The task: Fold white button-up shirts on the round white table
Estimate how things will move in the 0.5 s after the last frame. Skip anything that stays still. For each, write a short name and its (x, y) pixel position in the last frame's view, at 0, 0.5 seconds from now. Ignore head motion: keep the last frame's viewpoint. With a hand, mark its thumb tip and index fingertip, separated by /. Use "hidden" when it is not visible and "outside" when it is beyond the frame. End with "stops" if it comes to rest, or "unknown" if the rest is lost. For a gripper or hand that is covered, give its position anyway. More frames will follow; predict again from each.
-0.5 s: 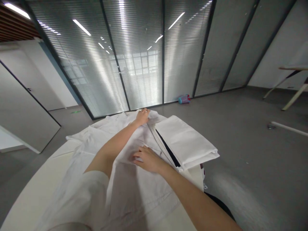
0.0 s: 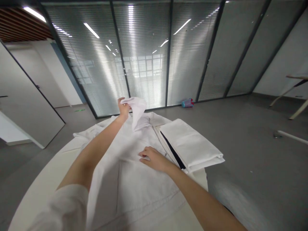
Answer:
white button-up shirt: (128, 157) (116, 163)
left hand: (129, 103)/(128, 101) (99, 136)/(92, 132)
right hand: (140, 160)/(137, 156) (136, 152)/(134, 152)

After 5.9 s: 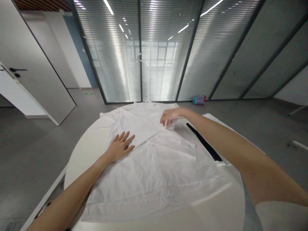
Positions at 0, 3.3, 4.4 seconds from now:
white button-up shirt: (147, 148) (142, 147) (140, 148)
left hand: (133, 146)/(134, 136) (125, 146)/(127, 147) (126, 146)/(128, 147)
right hand: (157, 117)/(159, 120) (152, 103)/(154, 101) (148, 105)/(148, 103)

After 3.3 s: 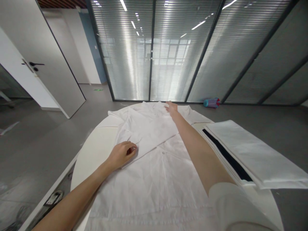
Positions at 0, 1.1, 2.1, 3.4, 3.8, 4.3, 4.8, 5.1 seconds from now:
left hand: (135, 150)/(137, 150) (136, 150)/(138, 150) (137, 150)/(138, 149) (148, 110)/(147, 108) (149, 114)/(148, 111) (154, 114)/(154, 114) (156, 116)/(154, 115) (158, 114)/(155, 113)
right hand: (165, 103)/(166, 102) (160, 106)/(160, 103) (162, 103)/(161, 103) (164, 113)/(163, 110) (163, 113)/(162, 110) (163, 111)/(164, 110) (163, 111)/(163, 110) (163, 109)/(163, 109)

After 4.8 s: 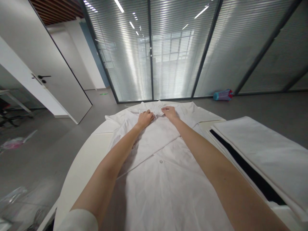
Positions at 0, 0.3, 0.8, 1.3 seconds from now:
left hand: (155, 117)/(153, 116) (156, 115)/(153, 114) (153, 115)/(153, 115) (156, 116)/(159, 113)
right hand: (162, 111)/(162, 110) (161, 108)/(162, 109) (158, 114)/(157, 111) (170, 114)/(165, 111)

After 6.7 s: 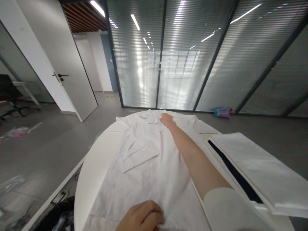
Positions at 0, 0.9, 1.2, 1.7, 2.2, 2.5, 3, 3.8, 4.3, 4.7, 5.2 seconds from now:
white button-up shirt: (149, 157) (157, 163) (154, 162) (153, 166) (150, 161) (150, 166) (156, 162) (164, 158) (166, 158) (164, 158) (164, 159)
left hand: (158, 219)/(163, 223) (173, 140)/(170, 132) (170, 140)/(165, 131) (166, 136)/(163, 128) (130, 123)/(130, 123) (132, 125)/(132, 125) (139, 122)/(136, 120) (155, 119)/(154, 116) (158, 117)/(158, 116) (162, 120)/(162, 121) (170, 128)/(167, 123)

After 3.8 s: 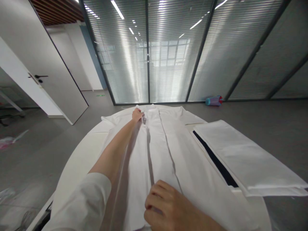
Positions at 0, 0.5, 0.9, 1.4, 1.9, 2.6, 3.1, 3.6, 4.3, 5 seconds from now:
white button-up shirt: (149, 154) (151, 154) (148, 155) (148, 156) (152, 154) (149, 156) (148, 156) (150, 160) (148, 165) (149, 163)
left hand: (142, 115)/(141, 112) (145, 113)/(145, 112) (147, 115)/(148, 117) (156, 123)/(153, 118) (153, 114)/(148, 112) (149, 126)/(150, 128) (155, 136)/(158, 131) (148, 156)/(152, 145) outside/(168, 220) (113, 217)/(133, 211)
right hand: (146, 219)/(151, 221) (156, 228)/(160, 218) outside/(155, 221) (151, 221)/(137, 201) (146, 222)/(137, 206) (149, 228)/(137, 207) (150, 227)/(137, 207) (154, 195)/(152, 191) (183, 199)/(171, 204) (189, 203)/(175, 202)

